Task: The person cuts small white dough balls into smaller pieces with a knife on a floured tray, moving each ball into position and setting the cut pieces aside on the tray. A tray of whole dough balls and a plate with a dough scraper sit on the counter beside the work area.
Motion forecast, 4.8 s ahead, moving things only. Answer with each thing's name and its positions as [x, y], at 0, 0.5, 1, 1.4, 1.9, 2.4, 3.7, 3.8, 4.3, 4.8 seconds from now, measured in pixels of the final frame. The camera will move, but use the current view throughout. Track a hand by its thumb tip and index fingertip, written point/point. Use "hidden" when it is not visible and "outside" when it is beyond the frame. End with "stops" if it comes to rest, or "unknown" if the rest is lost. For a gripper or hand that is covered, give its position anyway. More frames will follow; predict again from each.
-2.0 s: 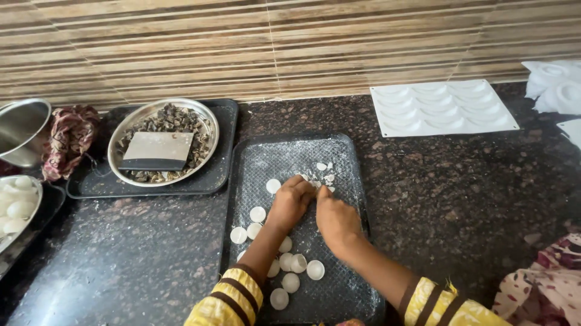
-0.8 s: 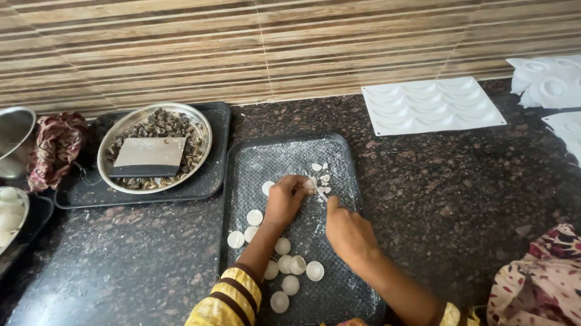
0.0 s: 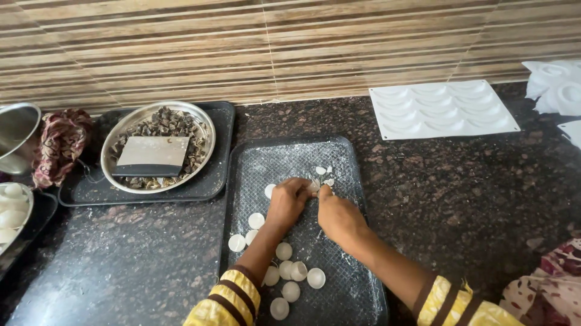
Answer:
knife with blue handle: [330, 208] [335, 208] [343, 217] [339, 214] [340, 211] [342, 214] [356, 215] [363, 206] [350, 174] [343, 168]
right hand: [327, 202]/[328, 197] [323, 195]/[330, 187] [330, 195]/[336, 196] [326, 199]/[333, 201] [327, 204]/[335, 203] [321, 195]/[327, 194] [337, 200]/[340, 202] [336, 197]/[343, 201] [336, 187]/[338, 183] [327, 179]/[330, 180]

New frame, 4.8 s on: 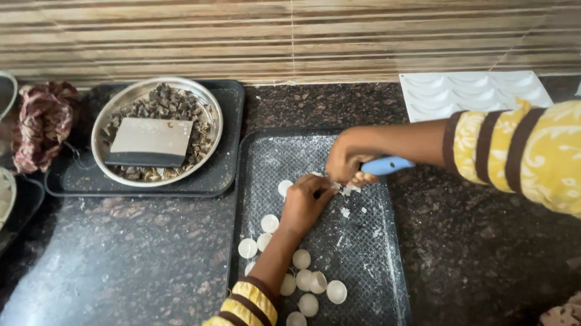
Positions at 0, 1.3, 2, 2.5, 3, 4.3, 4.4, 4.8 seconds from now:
knife with blue handle: [365, 171] [396, 220] [381, 187] [376, 176] [374, 165] [381, 170] [373, 162] [360, 147]
left hand: [332, 193]/[328, 186] [332, 190]/[327, 179] [327, 191]/[329, 173] [328, 189]/[328, 174] [325, 188]/[327, 176] [324, 187]/[323, 180] stops
right hand: [346, 181]/[350, 184] [367, 199]/[369, 205] [359, 184]/[363, 190] [359, 180]/[368, 188] [353, 180]/[360, 185] [357, 179]/[356, 180] [347, 175]/[347, 176] [344, 171]/[338, 169]

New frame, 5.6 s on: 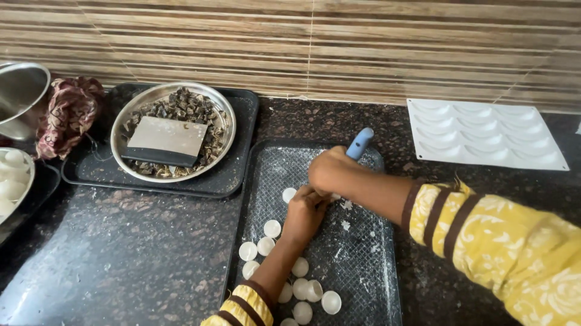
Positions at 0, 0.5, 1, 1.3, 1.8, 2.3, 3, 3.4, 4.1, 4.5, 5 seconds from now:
knife with blue handle: [345, 165] [387, 195] [383, 219] [372, 232] [368, 251] [371, 231] [375, 174] [377, 182] [374, 223] [380, 243] [378, 251]
left hand: [327, 201]/[330, 193] [332, 204]/[328, 198] [336, 206]/[328, 199] [336, 209]/[331, 197] [333, 212]/[332, 200] [331, 209]/[331, 202] [331, 211]/[331, 206] [331, 211]/[332, 206] [329, 203]/[329, 197] [296, 193]/[302, 186] [284, 213]/[288, 196]
right hand: [333, 196]/[331, 186] [356, 199]/[358, 200] [365, 201]/[372, 201] [356, 220]/[361, 220] [352, 223]/[354, 218] [362, 221]/[365, 222] [351, 197]/[358, 203] [347, 201]/[357, 206] [365, 212]/[366, 208] [360, 210]/[359, 206] [356, 219]/[356, 202]

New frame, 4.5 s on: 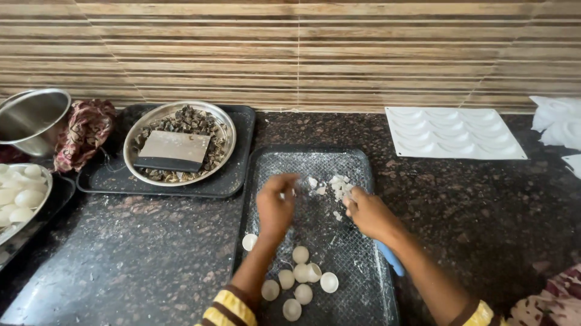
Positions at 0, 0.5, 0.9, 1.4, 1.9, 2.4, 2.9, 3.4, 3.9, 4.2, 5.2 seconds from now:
knife with blue handle: [371, 228] [370, 235] [366, 231] [360, 229] [338, 235] [364, 227] [376, 241] [382, 224] [371, 205] [347, 187] [323, 179]
small white dough ball: [289, 193] [289, 196] [324, 218] [280, 207] stops
small white dough ball: [330, 283] [330, 283] [330, 283] [326, 281] [294, 242] [310, 226] [320, 207] [320, 207] [323, 209] [321, 213] hidden
left hand: [294, 184]/[299, 177] [283, 203]/[286, 188] [319, 217]/[318, 210] [332, 301]/[334, 279] [299, 252]/[298, 240] [318, 232]/[309, 222] [312, 213]/[319, 204] [322, 218]/[315, 208] [326, 219]/[321, 201] [325, 219]/[320, 206] [315, 215]/[312, 206]
right hand: [351, 200]/[351, 197] [348, 207]/[347, 192] [356, 219]/[358, 197] [351, 217]/[348, 211] [329, 227]/[329, 214] [352, 220]/[354, 215] [360, 225]/[364, 217] [356, 215]/[359, 220] [349, 208]/[352, 214] [325, 199]/[329, 198] [317, 199]/[316, 194]

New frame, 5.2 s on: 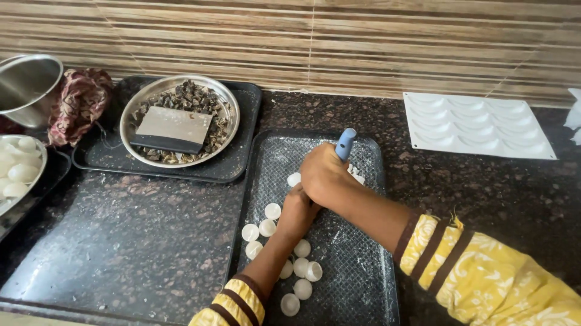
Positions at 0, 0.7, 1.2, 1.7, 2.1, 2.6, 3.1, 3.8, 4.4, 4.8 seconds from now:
knife with blue handle: [335, 163] [351, 164] [373, 182] [383, 206] [383, 226] [378, 226] [383, 219] [359, 166] [376, 195] [370, 204]
right hand: [327, 184]/[326, 179] [336, 204]/[336, 183] [347, 193]/[348, 192] [356, 209]/[357, 207] [359, 221]/[357, 219] [355, 216]/[357, 222] [357, 207]/[360, 215] [333, 187]/[336, 180] [343, 196]/[347, 194] [341, 195]/[344, 199]

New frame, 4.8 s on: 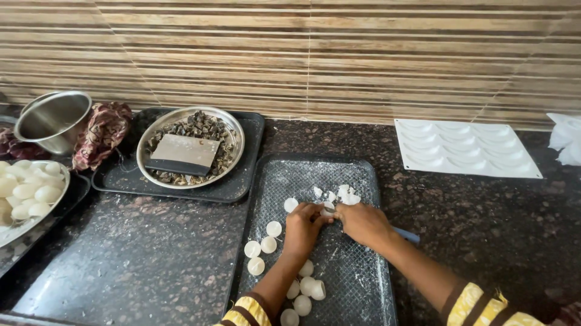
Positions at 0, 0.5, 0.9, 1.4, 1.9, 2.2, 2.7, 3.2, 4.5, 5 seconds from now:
knife with blue handle: [368, 223] [376, 211] [358, 187] [378, 207] [370, 223] [367, 225] [374, 232] [366, 232] [369, 227] [370, 229]
right hand: [339, 214]/[342, 218] [349, 208]/[347, 210] [335, 200]/[337, 198] [354, 211]/[355, 210] [354, 217]/[356, 228] [355, 225]/[357, 234] [370, 229]/[359, 218] [356, 231]/[350, 217] [354, 217]/[356, 207] [354, 221]/[356, 216]

